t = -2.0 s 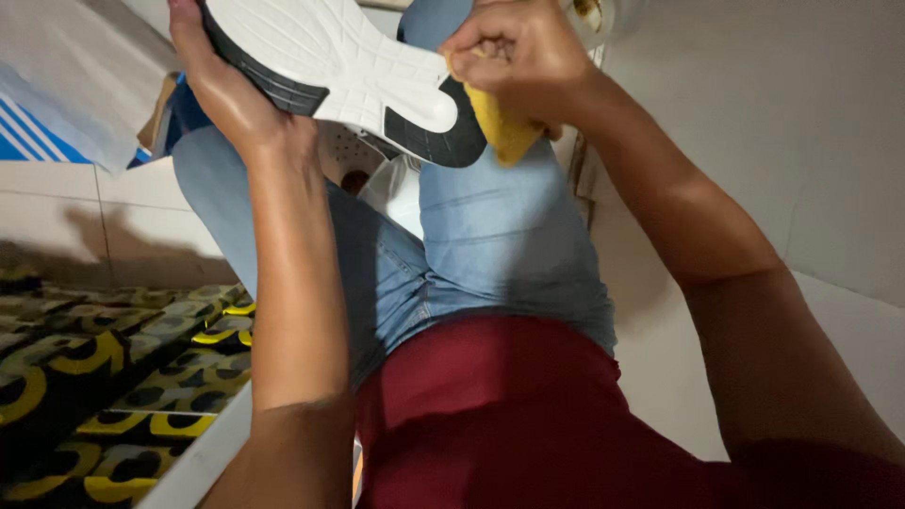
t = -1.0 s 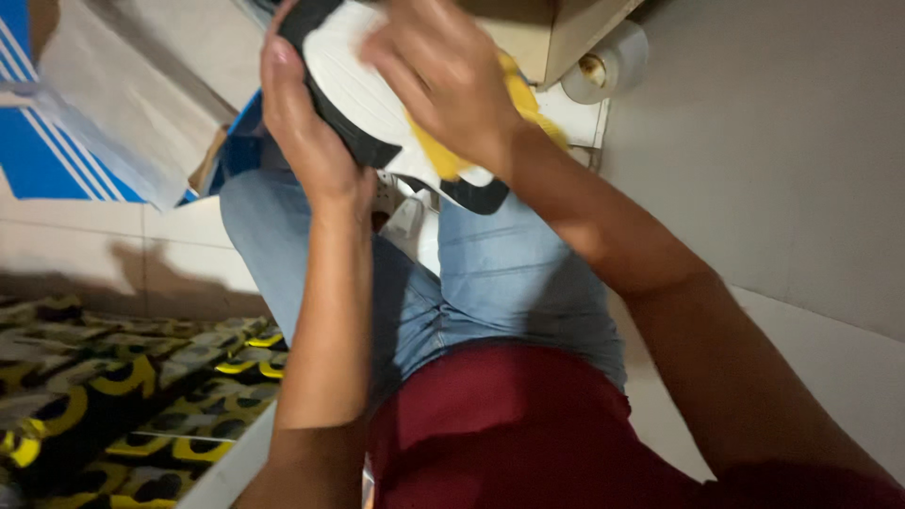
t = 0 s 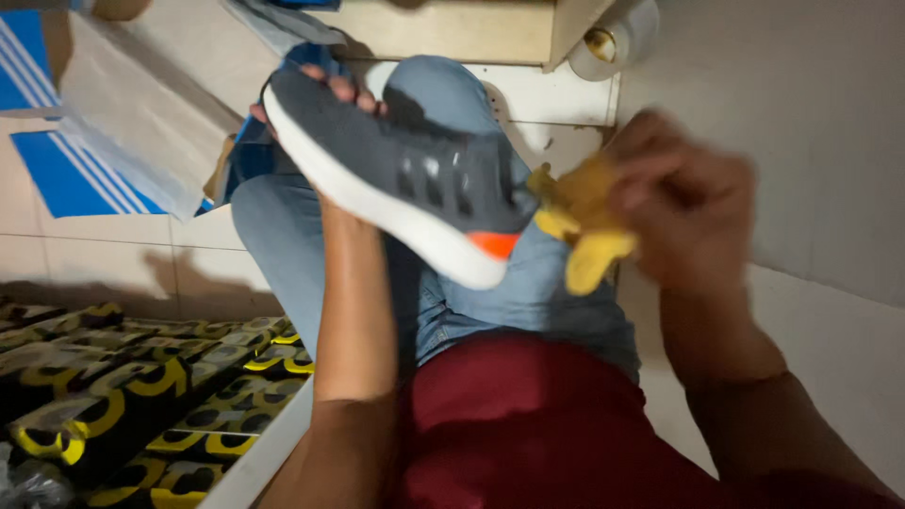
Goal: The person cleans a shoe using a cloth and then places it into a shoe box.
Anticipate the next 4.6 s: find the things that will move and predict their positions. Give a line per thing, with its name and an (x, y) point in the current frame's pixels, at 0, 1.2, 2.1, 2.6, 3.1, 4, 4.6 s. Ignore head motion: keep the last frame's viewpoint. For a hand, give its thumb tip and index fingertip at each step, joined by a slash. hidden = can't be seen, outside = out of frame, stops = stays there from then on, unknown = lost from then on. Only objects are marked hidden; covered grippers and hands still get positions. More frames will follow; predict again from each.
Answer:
grey sneaker with orange heel: (396, 177) (417, 166) (337, 195) (322, 170) (338, 164) (508, 63) (290, 57)
yellow cloth: (583, 219) (552, 215) (593, 17) outside outside stops
left hand: (255, 112)/(319, 78) (307, 129)/(312, 93) (216, 178)/(220, 120) (221, 163)/(234, 110) (238, 154)/(255, 109) outside (269, 57)/(270, 53)
right hand: (610, 198)/(610, 201) (526, 254)/(518, 248) outside outside unknown

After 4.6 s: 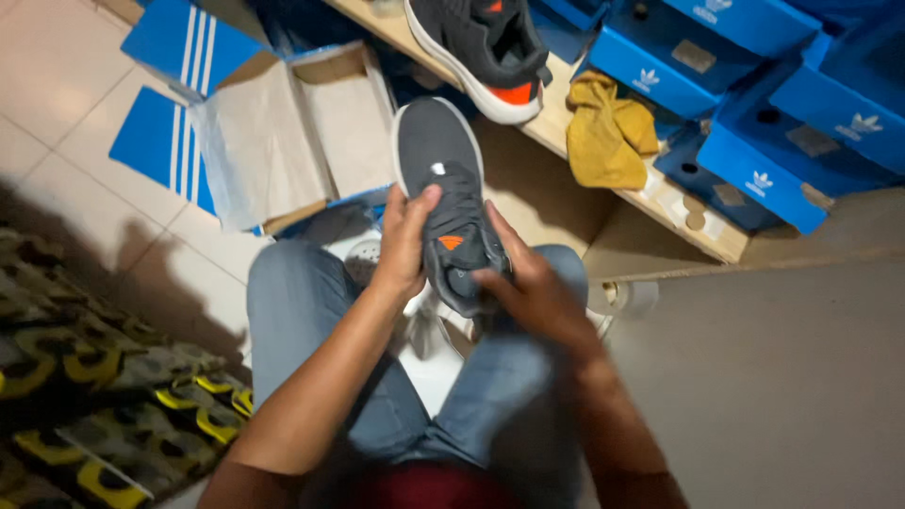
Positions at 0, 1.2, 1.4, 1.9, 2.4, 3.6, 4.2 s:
grey sneaker with orange heel: (448, 205) (348, 109) (352, 121) (358, 116) (368, 115) (382, 131) (389, 131)
left hand: (433, 195)/(426, 188) (310, 113)/(314, 127) (327, 130)/(329, 134) (350, 149)/(329, 134) (350, 149)/(331, 136) (370, 170)/(353, 146) (373, 175)/(360, 144)
right hand: (490, 279)/(494, 213) (374, 163)/(390, 156) (380, 168)/(394, 162) (381, 165)/(392, 156) (370, 165)/(383, 166) (413, 192)/(418, 174) (407, 188)/(418, 171)

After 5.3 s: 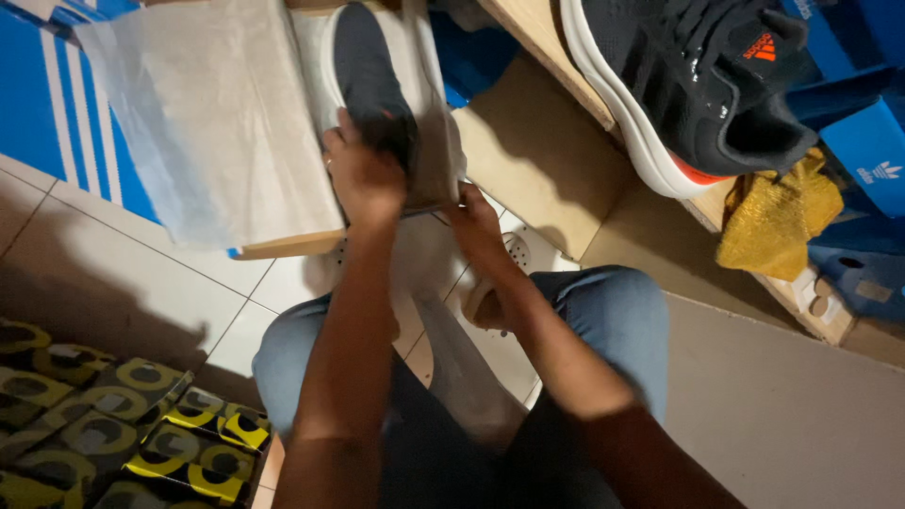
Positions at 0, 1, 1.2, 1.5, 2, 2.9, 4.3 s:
grey sneaker with orange heel: (371, 92) (422, 114) (421, 116) (413, 108) (412, 112) (416, 97) (416, 97)
grey sneaker with orange heel: (682, 78) (682, 78) (682, 78) (682, 78) (682, 78) (682, 78) (506, 224)
left hand: (384, 158)/(342, 115) (407, 158)/(396, 121) (377, 148)/(373, 136) (398, 134)/(389, 125) (394, 123)/(377, 120) (333, 72)/(318, 73) (485, 240)/(498, 202)
right hand: (445, 201)/(448, 194) (455, 209)/(458, 189) (449, 212)/(468, 184) (448, 199)/(474, 162) (448, 165)/(452, 138) (488, 235)/(498, 188) (626, 231)/(561, 206)

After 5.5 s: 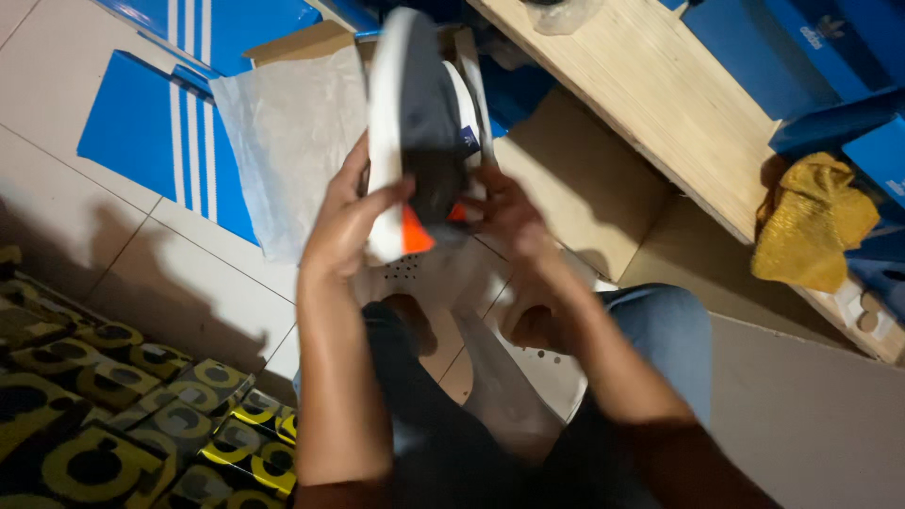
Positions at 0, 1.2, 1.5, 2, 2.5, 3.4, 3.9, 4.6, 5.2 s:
grey sneaker with orange heel: (414, 134) (423, 130) (412, 102) (416, 115) (402, 109) (410, 120) (409, 131) stops
white tissue paper: (300, 148) (300, 148) (300, 148) (300, 148) (300, 148) (300, 148) (300, 148) (331, 166) (295, 166)
left hand: (415, 197)/(385, 138) (400, 135)/(374, 103) (409, 127)/(366, 110) (405, 148)/(383, 117) (422, 175)/(385, 133) (429, 175)/(405, 158) (417, 201)/(397, 149) (334, 279)/(322, 237) (361, 126)/(357, 111)
right hand: (501, 223)/(502, 170) (421, 224)/(442, 191) (418, 214)/(415, 191) (421, 212)/(441, 174) (442, 211)/(450, 176) (444, 180)/(482, 140) (479, 172)/(501, 141) (573, 149)/(538, 149) (439, 157)/(465, 152)

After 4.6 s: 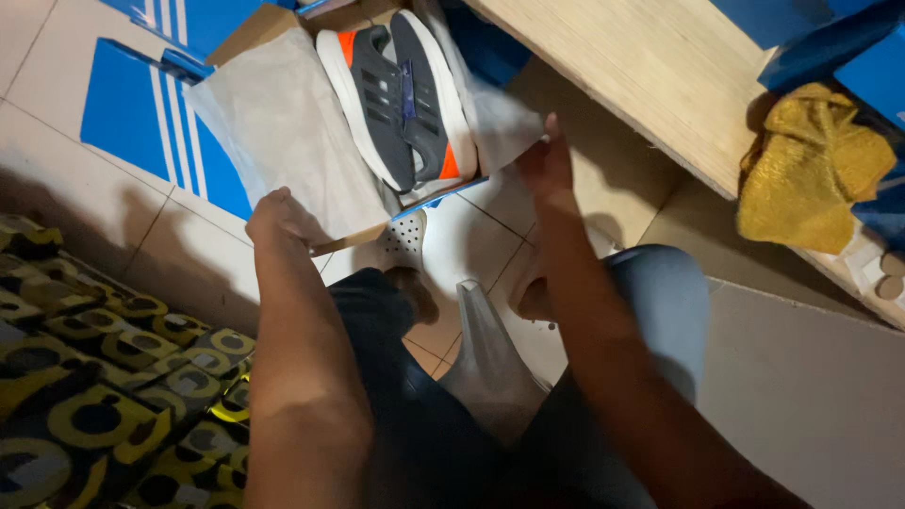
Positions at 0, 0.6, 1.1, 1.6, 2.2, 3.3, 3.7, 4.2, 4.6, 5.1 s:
grey sneaker with orange heel: (436, 96) (421, 76) (404, 72) (404, 72) (404, 72) (404, 72) (404, 72) hidden hidden hidden
white tissue paper: (297, 134) (252, 135) (252, 135) (252, 135) (252, 135) (331, 143) (339, 122) (304, 127) (324, 122) (329, 119)
left hand: (313, 249)/(302, 208) (311, 89)/(305, 73) (314, 93)/(323, 77) (316, 85)/(329, 77) (295, 91)/(306, 78) (217, 86)/(213, 111) (209, 90)/(210, 104) (368, 141)/(355, 100) (359, 142)/(298, 112) (410, 173)/(407, 166)
right hand: (556, 102)/(521, 105) (408, 119)/(436, 112) (412, 109)/(406, 113) (424, 158)/(413, 148) (438, 159)/(407, 150) (527, 117)/(532, 113) (429, 188)/(404, 185) (362, 48)/(361, 20) (368, 95)/(339, 40) (440, 181)/(429, 188)

